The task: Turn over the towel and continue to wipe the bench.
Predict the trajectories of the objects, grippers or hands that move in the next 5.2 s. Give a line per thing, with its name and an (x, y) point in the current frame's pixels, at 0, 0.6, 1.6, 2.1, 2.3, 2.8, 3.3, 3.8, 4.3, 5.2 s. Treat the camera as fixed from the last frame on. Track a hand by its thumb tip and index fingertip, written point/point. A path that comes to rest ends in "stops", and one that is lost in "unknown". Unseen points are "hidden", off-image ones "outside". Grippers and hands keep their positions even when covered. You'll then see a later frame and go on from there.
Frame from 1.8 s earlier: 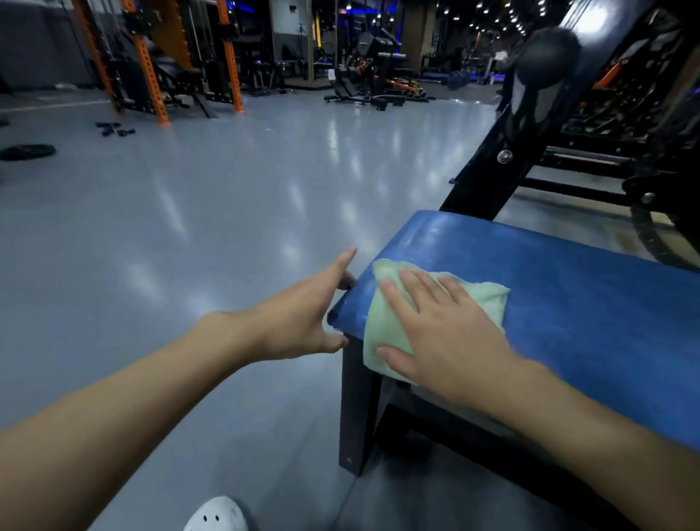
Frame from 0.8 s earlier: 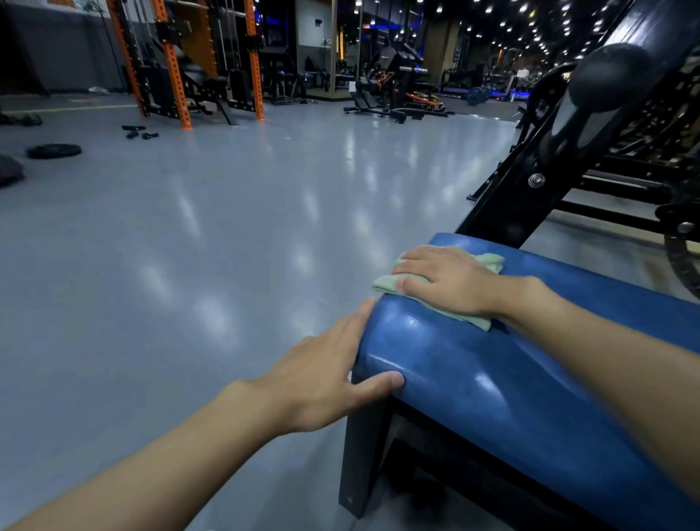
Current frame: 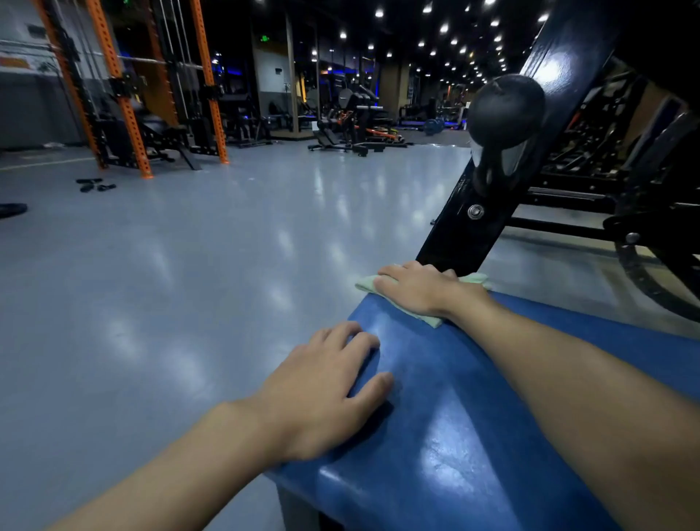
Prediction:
light green towel: (421, 294) (539, 315) outside outside outside outside outside hidden hidden hidden
left hand: (391, 375)/(382, 354) (525, 369)/(485, 353) outside/(622, 355) outside outside outside outside unknown
right hand: (377, 275)/(375, 274) (486, 288)/(485, 287) (646, 326)/(623, 308) outside outside outside outside outside unknown

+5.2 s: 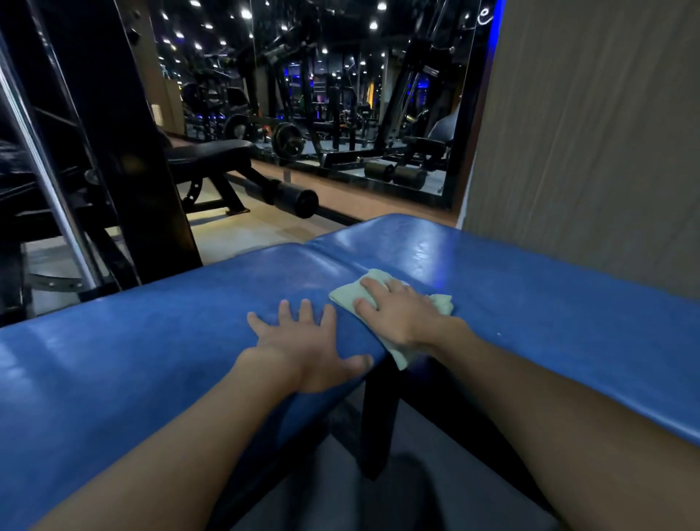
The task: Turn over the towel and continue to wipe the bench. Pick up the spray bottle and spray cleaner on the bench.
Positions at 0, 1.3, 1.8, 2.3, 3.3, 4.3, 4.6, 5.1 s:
light green towel: (388, 312) outside outside hidden hidden outside outside outside
left hand: (370, 355)/(328, 300) outside outside unknown
right hand: (358, 298)/(364, 279) outside outside unknown

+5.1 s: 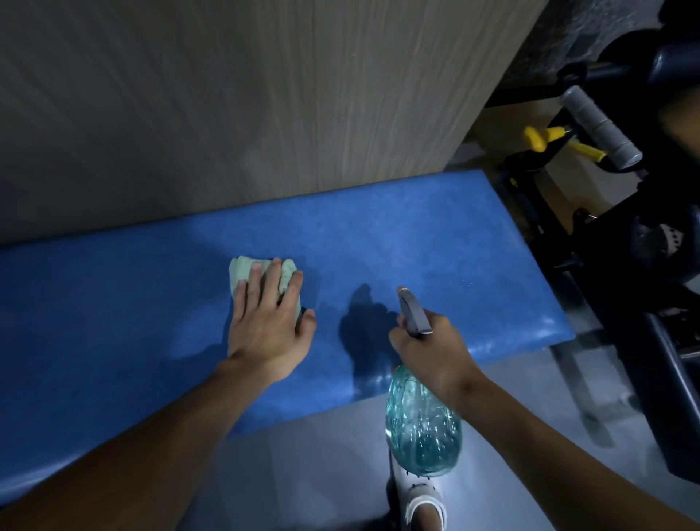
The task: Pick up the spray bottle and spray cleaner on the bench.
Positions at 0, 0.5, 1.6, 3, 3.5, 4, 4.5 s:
light green towel: (262, 298) (170, 331) outside outside outside hidden hidden
teal transparent spray bottle: (422, 401) (348, 411) (126, 444) outside outside outside outside
left hand: (305, 311)/(293, 275) (207, 339)/(201, 305) outside outside outside unknown
right hand: (399, 334)/(408, 342) (306, 345)/(315, 351) (12, 413)/(16, 410) outside outside outside unknown

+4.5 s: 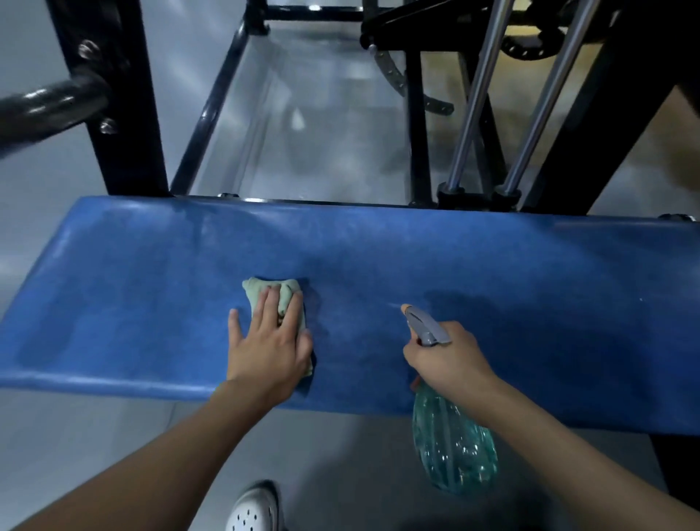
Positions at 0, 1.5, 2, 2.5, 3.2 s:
light green towel: (277, 319) (23, 349) (76, 305) outside hidden
teal transparent spray bottle: (452, 416) (122, 354) (183, 336) hidden hidden
left hand: (302, 331)/(292, 300) (38, 379)/(58, 339) (83, 326)/(90, 282) outside unknown
right hand: (413, 349)/(419, 358) (80, 314)/(81, 314) (152, 278)/(151, 279) unknown

